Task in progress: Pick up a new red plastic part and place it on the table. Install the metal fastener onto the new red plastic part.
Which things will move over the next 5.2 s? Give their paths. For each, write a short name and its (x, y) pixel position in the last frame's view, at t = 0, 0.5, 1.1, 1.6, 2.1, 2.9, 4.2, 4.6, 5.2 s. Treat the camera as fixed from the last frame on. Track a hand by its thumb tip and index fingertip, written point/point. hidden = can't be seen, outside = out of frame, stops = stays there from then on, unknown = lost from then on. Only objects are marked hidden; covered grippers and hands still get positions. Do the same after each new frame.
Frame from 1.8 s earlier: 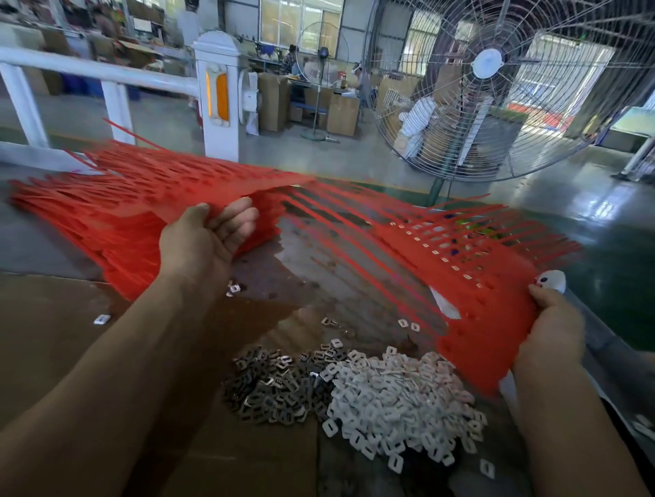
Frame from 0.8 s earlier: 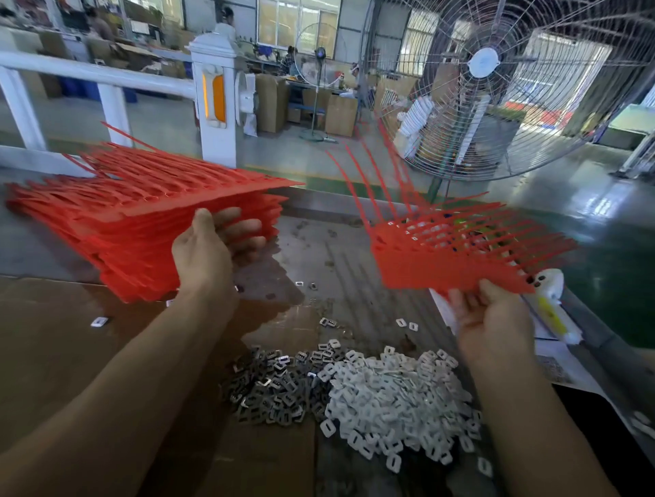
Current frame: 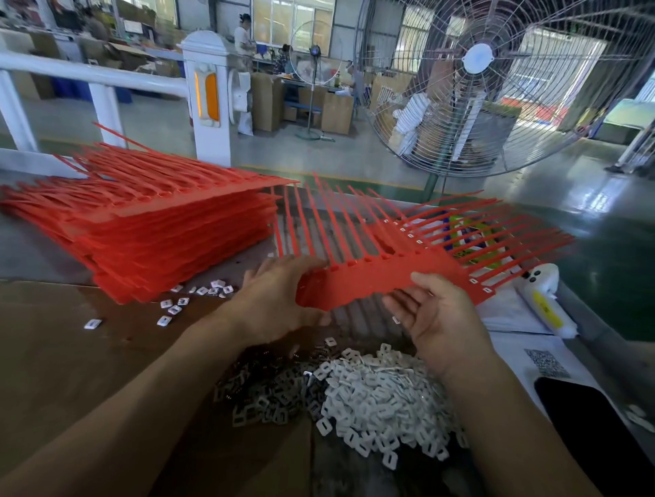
red plastic seal strip: (363, 261) (358, 246) (351, 284) (336, 293) (319, 285) stops
small metal fastener: hidden hidden hidden hidden hidden hidden (319, 288) (319, 291) (269, 294)
left hand: (330, 314)/(329, 255) (305, 296)/(320, 243) (305, 318)/(318, 279) (296, 326)/(310, 289) (301, 326)/(311, 288) (300, 333)/(308, 290) (314, 297)/(324, 286) (318, 299)/(320, 289) (263, 292)/(268, 288)
right hand: (404, 275)/(403, 270) (428, 280)/(440, 267) (418, 303)/(426, 322) (369, 307)/(368, 307) (300, 350)/(307, 346) (306, 328)/(307, 330) (323, 287)/(317, 292) (322, 289)/(318, 299) (353, 300)/(341, 287)

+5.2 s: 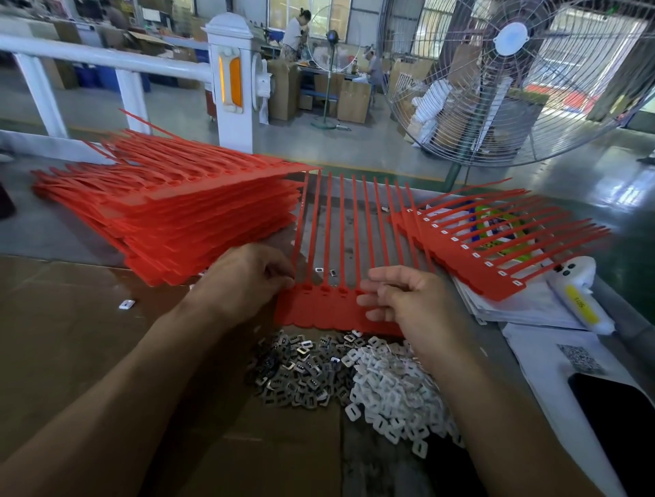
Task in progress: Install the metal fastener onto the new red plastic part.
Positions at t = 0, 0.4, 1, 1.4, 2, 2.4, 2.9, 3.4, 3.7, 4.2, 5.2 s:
small metal fastener: hidden hidden hidden hidden (346, 283) (349, 280) (312, 285) (313, 287) (312, 290) (312, 290) hidden
left hand: (289, 279)/(294, 276) (287, 283)/(296, 278) (288, 275)/(291, 276) (295, 268)/(296, 270) (345, 291)/(347, 277) (347, 288)/(346, 280) (311, 282)/(312, 283) (312, 284)/(317, 287) (296, 279)/(315, 279) (286, 281)/(317, 281) (340, 288)/(357, 281)
right hand: (379, 290)/(367, 276) (378, 286)/(370, 274) (376, 288)/(366, 283) (369, 281)/(364, 277) (352, 278)/(346, 283) (355, 275)/(345, 283) (353, 283)/(346, 292) (350, 283)/(344, 294) (339, 298)/(335, 303) (305, 354)/(305, 334) (350, 275)/(340, 285)

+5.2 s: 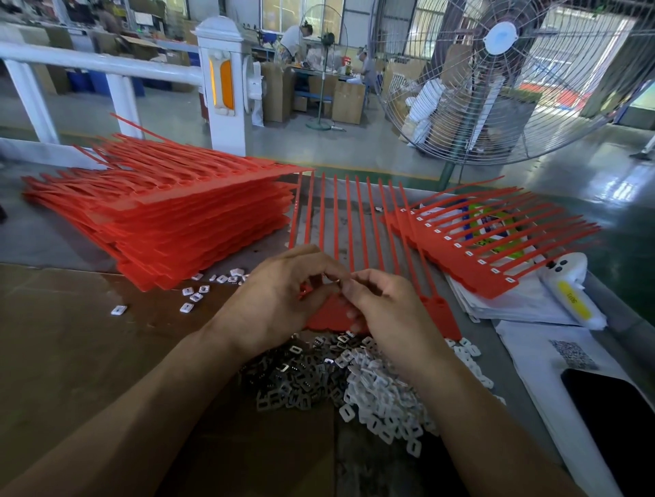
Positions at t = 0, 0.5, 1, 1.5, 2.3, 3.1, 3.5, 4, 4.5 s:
small metal fastener: (340, 283) (340, 279) (341, 282) (307, 272) (320, 289) hidden hidden hidden hidden
small metal fastener: hidden hidden hidden hidden hidden hidden (301, 341) (323, 295) (345, 283)
left hand: (332, 289)/(349, 282) (336, 285)/(345, 275) (339, 289)/(343, 279) (310, 271)/(309, 269) (317, 284)/(321, 279) (310, 289)/(327, 280) (309, 293)/(327, 286) (317, 293)/(329, 287) (344, 290)/(342, 279)
right hand: (342, 275)/(333, 286) (344, 275)/(335, 286) (343, 280)/(337, 288) (355, 271)/(348, 278) (349, 277)/(341, 286) (292, 365)/(290, 347) (304, 342)/(302, 343) (330, 293)/(325, 299) (351, 277)/(343, 284)

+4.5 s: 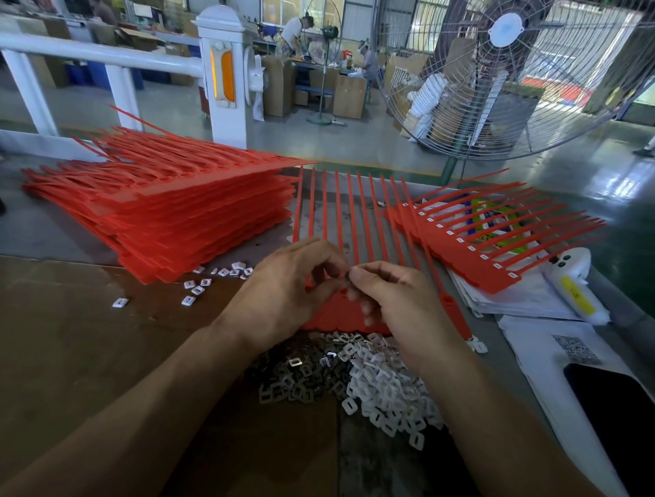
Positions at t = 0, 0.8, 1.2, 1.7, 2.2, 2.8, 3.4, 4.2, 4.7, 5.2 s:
small metal fastener: (347, 277) (348, 266) (346, 274) (344, 286) (348, 290) (340, 292) stops
left hand: (346, 283)/(344, 272) (345, 269)/(343, 272) (339, 277)/(346, 265) (342, 281)/(344, 277) (346, 285)/(348, 279) (329, 288)/(341, 282) stops
right hand: (353, 270)/(345, 277) (352, 269)/(342, 274) (352, 270)/(344, 280) (376, 263)/(371, 261) (379, 262)/(374, 257) (374, 268)/(369, 268) (367, 274)/(364, 279) (362, 282)/(356, 273) (357, 282)/(351, 272) (350, 288)/(345, 279)

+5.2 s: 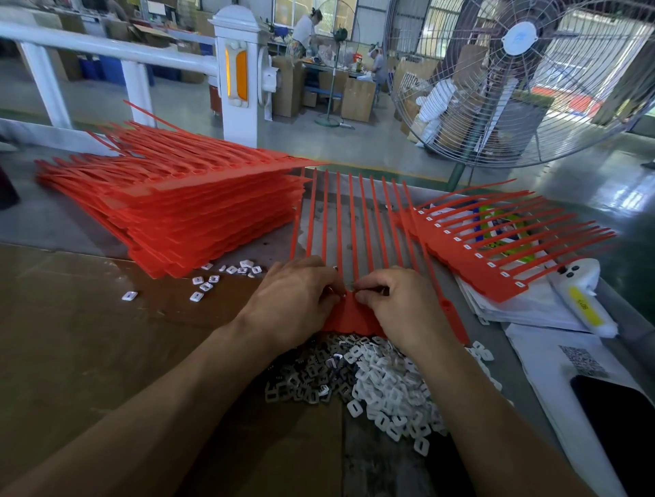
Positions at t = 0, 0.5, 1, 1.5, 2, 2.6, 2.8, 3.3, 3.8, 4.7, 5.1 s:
small metal fastener: hidden hidden hidden hidden (338, 338) (387, 276) (387, 278) (386, 282) (377, 294) (377, 295) hidden
right hand: (358, 290)/(352, 281) (382, 282)/(366, 273) (364, 293)/(356, 290) (325, 353)/(329, 342) (336, 328)/(337, 332) (392, 276)/(386, 271) (390, 278)/(386, 265) (387, 277)/(385, 286) (383, 281)/(379, 290) (382, 281)/(374, 286) (337, 331)/(340, 329)

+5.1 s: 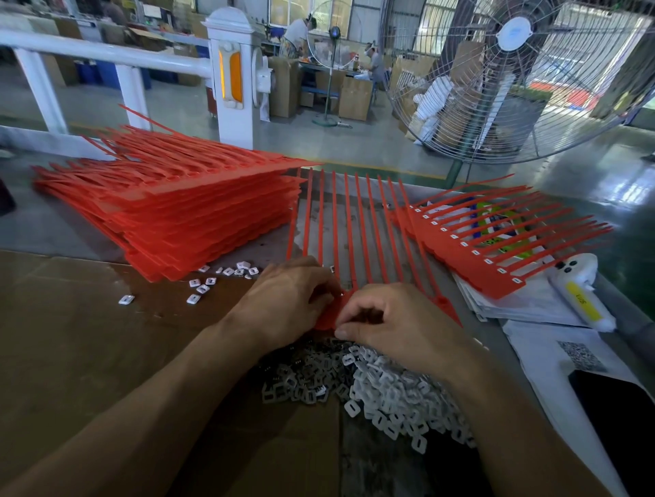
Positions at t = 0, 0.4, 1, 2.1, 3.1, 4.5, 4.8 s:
small metal fastener: hidden hidden (361, 285) (387, 292) (389, 294) hidden hidden
right hand: (333, 331)/(336, 329) (321, 342)/(323, 340) (362, 286)/(362, 287) (390, 286)/(382, 285) (398, 287)/(386, 291) (327, 346)/(329, 343) (325, 342)/(326, 341)

